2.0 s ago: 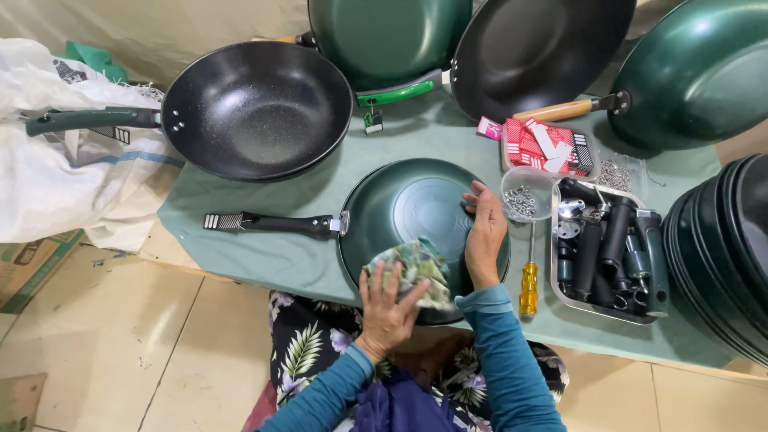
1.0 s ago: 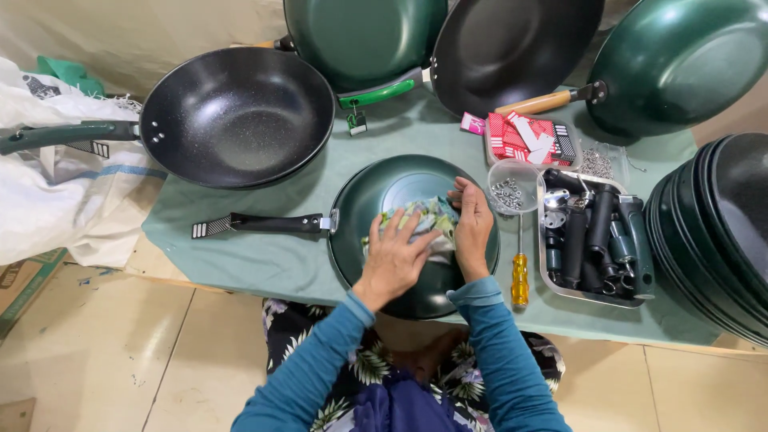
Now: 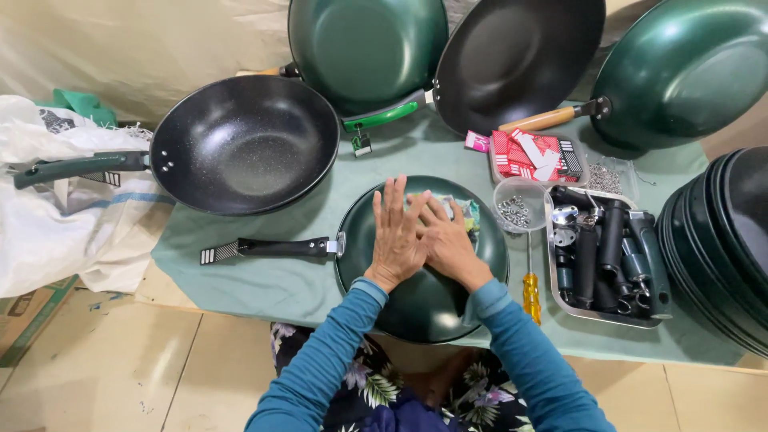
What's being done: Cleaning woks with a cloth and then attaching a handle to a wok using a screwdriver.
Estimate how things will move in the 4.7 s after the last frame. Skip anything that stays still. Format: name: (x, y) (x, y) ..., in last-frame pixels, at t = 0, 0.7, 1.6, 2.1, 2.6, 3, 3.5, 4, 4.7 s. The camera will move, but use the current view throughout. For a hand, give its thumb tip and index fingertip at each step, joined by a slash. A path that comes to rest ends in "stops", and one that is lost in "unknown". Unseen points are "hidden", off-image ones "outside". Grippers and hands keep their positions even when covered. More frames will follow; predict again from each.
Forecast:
green patterned cloth: (450, 214) (432, 187) (488, 217) (494, 244) (457, 294) (470, 235) (454, 270) (439, 283) (445, 237)
left hand: (440, 229)/(428, 190) (406, 205)/(385, 178) (420, 211)/(406, 193) (417, 211)/(405, 195) (415, 207)/(406, 193) (411, 206)/(405, 193) (406, 204)/(403, 192) (402, 204)/(402, 192) (396, 202)/(378, 179)
right hand: (410, 240)/(401, 221) (394, 180)/(394, 182) (489, 223)/(485, 205) (490, 259)/(490, 239) (428, 308)/(430, 288) (461, 248)/(463, 229) (417, 282)/(416, 264) (398, 305)/(386, 289) (402, 255)/(397, 241)

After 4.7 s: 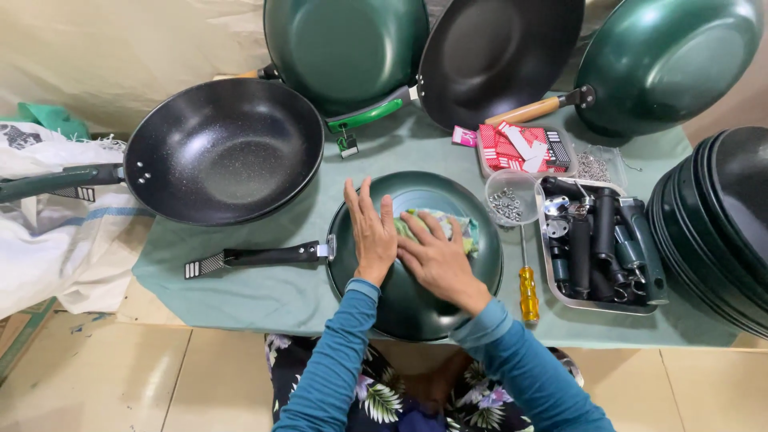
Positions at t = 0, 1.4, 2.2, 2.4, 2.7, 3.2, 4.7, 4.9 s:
green patterned cloth: (439, 232) (371, 185) (398, 218) (392, 239) (418, 308) (372, 256) (452, 221) (472, 213)
left hand: (387, 199)/(368, 177) (366, 190)/(357, 185) (411, 234)/(391, 207) (402, 259)/(381, 232) (436, 335)/(412, 303) (382, 274)/(357, 257) (310, 263)/(295, 258) (310, 243)/(314, 243)
right hand: (397, 253)/(391, 239) (467, 212)/(455, 201) (460, 212)/(448, 205) (461, 212)/(447, 207) (460, 211)/(447, 207) (459, 211)/(446, 208) (446, 240)/(448, 219) (471, 225)/(477, 205)

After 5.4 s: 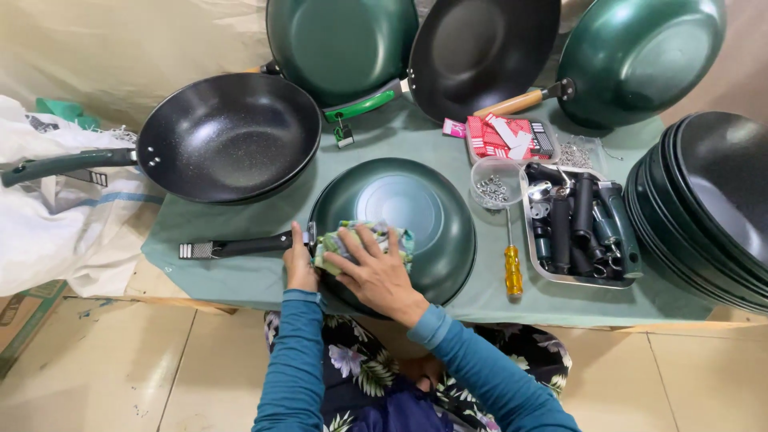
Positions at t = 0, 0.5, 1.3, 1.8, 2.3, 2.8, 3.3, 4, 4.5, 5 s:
green wok with handle: (392, 238) (377, 240) (384, 253) (398, 208) (389, 227) (384, 230) (362, 235) (333, 250) (346, 247) (346, 247)
green patterned cloth: (364, 246) (337, 191) (414, 151) (477, 112) (482, 192) (452, 265) (401, 202) (206, 291) (238, 277) (249, 272)
left hand: (297, 220)/(309, 242) (281, 234)/(297, 245) (283, 263)/(294, 264) (268, 225)/(291, 223) (276, 210)/(291, 206) (287, 234)/(296, 228) (180, 274)/(200, 254) (189, 303)/(206, 280) (189, 310)/(216, 288) (183, 309)/(213, 288)
right hand: (335, 275)/(323, 254) (299, 218)/(295, 200) (425, 152)/(423, 143) (494, 105)/(502, 135) (505, 183)/(491, 195) (466, 256)/(462, 257) (407, 191)/(408, 170) (195, 313)/(176, 301) (243, 285)/(224, 270) (270, 288)/(246, 266)

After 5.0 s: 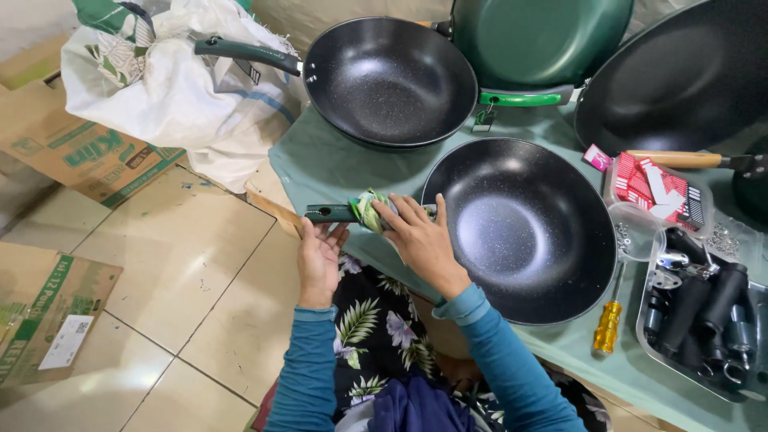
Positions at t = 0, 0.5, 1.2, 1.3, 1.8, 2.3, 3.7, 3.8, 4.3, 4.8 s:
green patterned cloth: (373, 211) (355, 220) (379, 221) (399, 232) (516, 248) (537, 261) (509, 209) (478, 199) (483, 144) (505, 171)
left hand: (301, 219)/(327, 211) (301, 219)/(326, 215) (298, 222)/(326, 212) (299, 230)/(334, 212) (419, 227)/(415, 209) (419, 231)/(412, 208) (422, 227)/(418, 209) stops
right hand: (383, 233)/(375, 205) (370, 234)/(352, 216) (406, 233)/(382, 217) (416, 233)/(398, 211) (520, 257)/(519, 237) (550, 261)/(536, 255) (509, 213)/(511, 195) (475, 214)/(478, 186) (485, 166)/(482, 136) (502, 184)/(492, 170)

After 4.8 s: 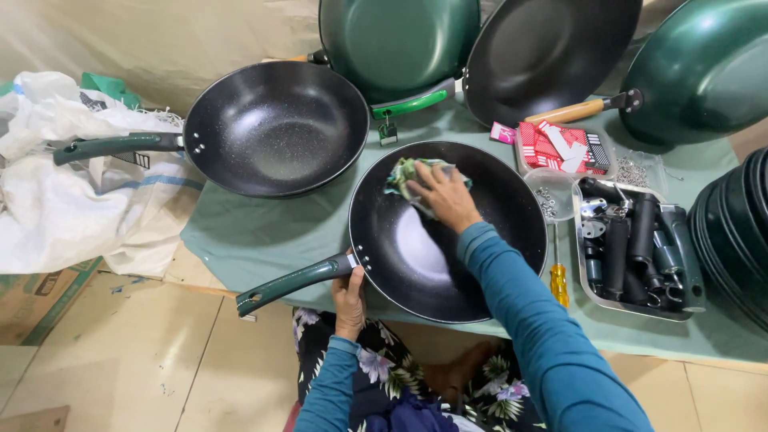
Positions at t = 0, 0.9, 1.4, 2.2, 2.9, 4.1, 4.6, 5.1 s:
green wok with handle: (448, 232) (445, 231) (444, 230) (440, 231) (448, 232) (379, 147) (297, 112) (289, 123)
green patterned cloth: (420, 180) (407, 291) (449, 235) (572, 260) (547, 300) (534, 268) stops
left hand: (361, 266)/(350, 250) (363, 265)/(357, 254) (364, 265)/(360, 254) (356, 263)/(358, 254) (356, 262)/(358, 253) (206, 206)/(195, 191) (221, 195)/(198, 181) (251, 190)/(219, 175)
right hand: (422, 194)/(408, 183) (415, 306)/(398, 286) (471, 250)/(460, 244) (594, 294)/(589, 267) (566, 293)/(565, 272) (450, 219)/(455, 216) (352, 160)/(356, 148) (337, 155)/(343, 142)

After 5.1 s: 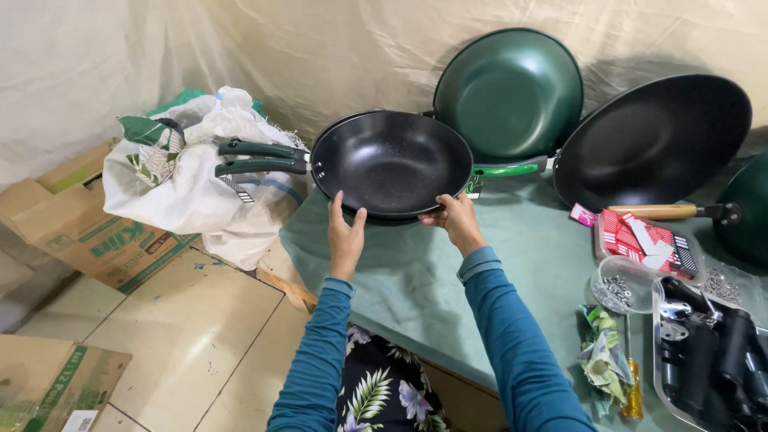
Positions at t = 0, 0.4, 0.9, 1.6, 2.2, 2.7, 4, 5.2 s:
green wok with handle: (391, 163) (385, 164) (376, 170) stops
green wok without handle: outside outside outside outside outside outside outside (543, 285)
left hand: (363, 209)/(340, 191) (361, 209)/(339, 189) (379, 218)/(357, 198) outside outside outside (652, 322)/(637, 306) (643, 404)/(627, 375)
right hand: (437, 198)/(442, 189) (436, 195)/(457, 188) (482, 227)/(493, 210) outside outside outside outside (637, 360)/(586, 317)

